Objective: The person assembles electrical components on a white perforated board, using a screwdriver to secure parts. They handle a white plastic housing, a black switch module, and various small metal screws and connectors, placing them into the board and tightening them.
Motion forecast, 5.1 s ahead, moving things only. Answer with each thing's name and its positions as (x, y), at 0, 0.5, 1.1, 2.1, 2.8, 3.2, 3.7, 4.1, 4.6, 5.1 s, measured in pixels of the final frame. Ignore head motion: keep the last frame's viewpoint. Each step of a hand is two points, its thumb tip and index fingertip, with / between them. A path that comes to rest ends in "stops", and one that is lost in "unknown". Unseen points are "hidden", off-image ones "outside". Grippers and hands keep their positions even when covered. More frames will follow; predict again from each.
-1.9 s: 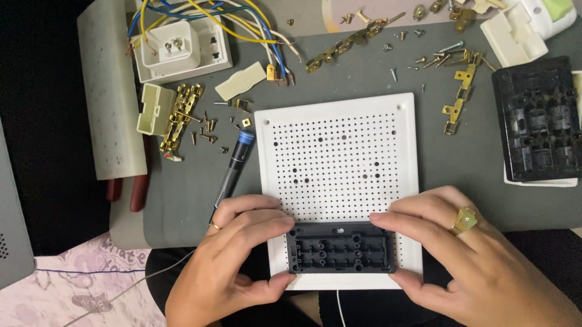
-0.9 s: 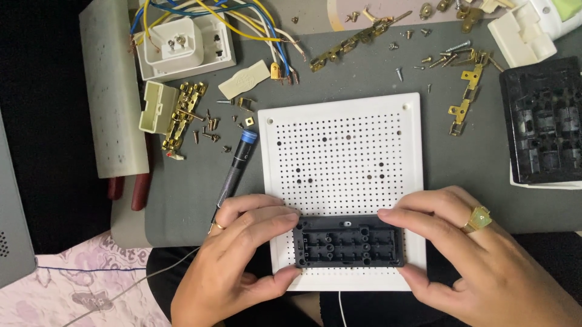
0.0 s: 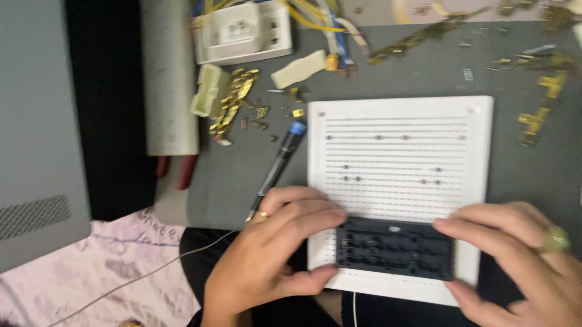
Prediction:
left hand: (342, 268)/(342, 215) (325, 266)/(335, 214) (337, 268)/(338, 216) (333, 263)/(339, 214) (328, 265)/(337, 223) (326, 265)/(337, 224) (330, 268)/(337, 219) (334, 266)/(337, 217) (326, 269)/(332, 212) (323, 260)/(335, 217)
right hand: (445, 270)/(441, 220) (456, 270)/(450, 216) (449, 276)/(435, 223) (453, 276)/(438, 218) (450, 281)/(450, 222) (455, 297)/(453, 223) (447, 281)/(443, 221) (451, 280)/(439, 220) (457, 283)/(449, 215) (465, 257)/(442, 213)

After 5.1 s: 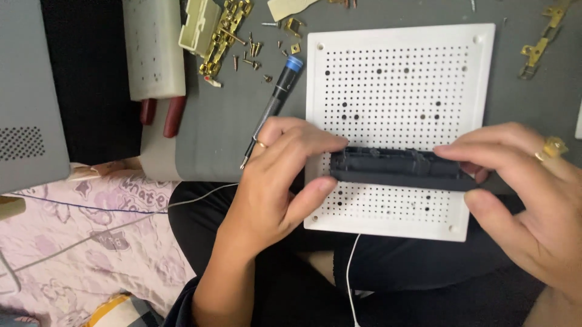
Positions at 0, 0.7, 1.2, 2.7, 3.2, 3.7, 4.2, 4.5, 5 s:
black plastic switch module: (400, 168) (403, 183) (391, 203) (394, 197) (394, 198) (395, 195) (398, 184) (397, 186) (394, 194)
left hand: (331, 181)/(340, 148) (337, 201)/(352, 168) (354, 228)/(355, 182) (351, 222)/(346, 165) (349, 221)/(345, 163) (350, 218)/(344, 163) (350, 209)/(342, 161) (349, 215)/(340, 161) (349, 220)/(342, 164)
right hand: (468, 185)/(445, 147) (467, 202)/(447, 167) (441, 228)/(438, 187) (438, 226)/(436, 186) (437, 223)/(442, 183) (443, 223)/(441, 187) (450, 213)/(451, 180) (449, 216)/(450, 178) (443, 224)/(450, 182)

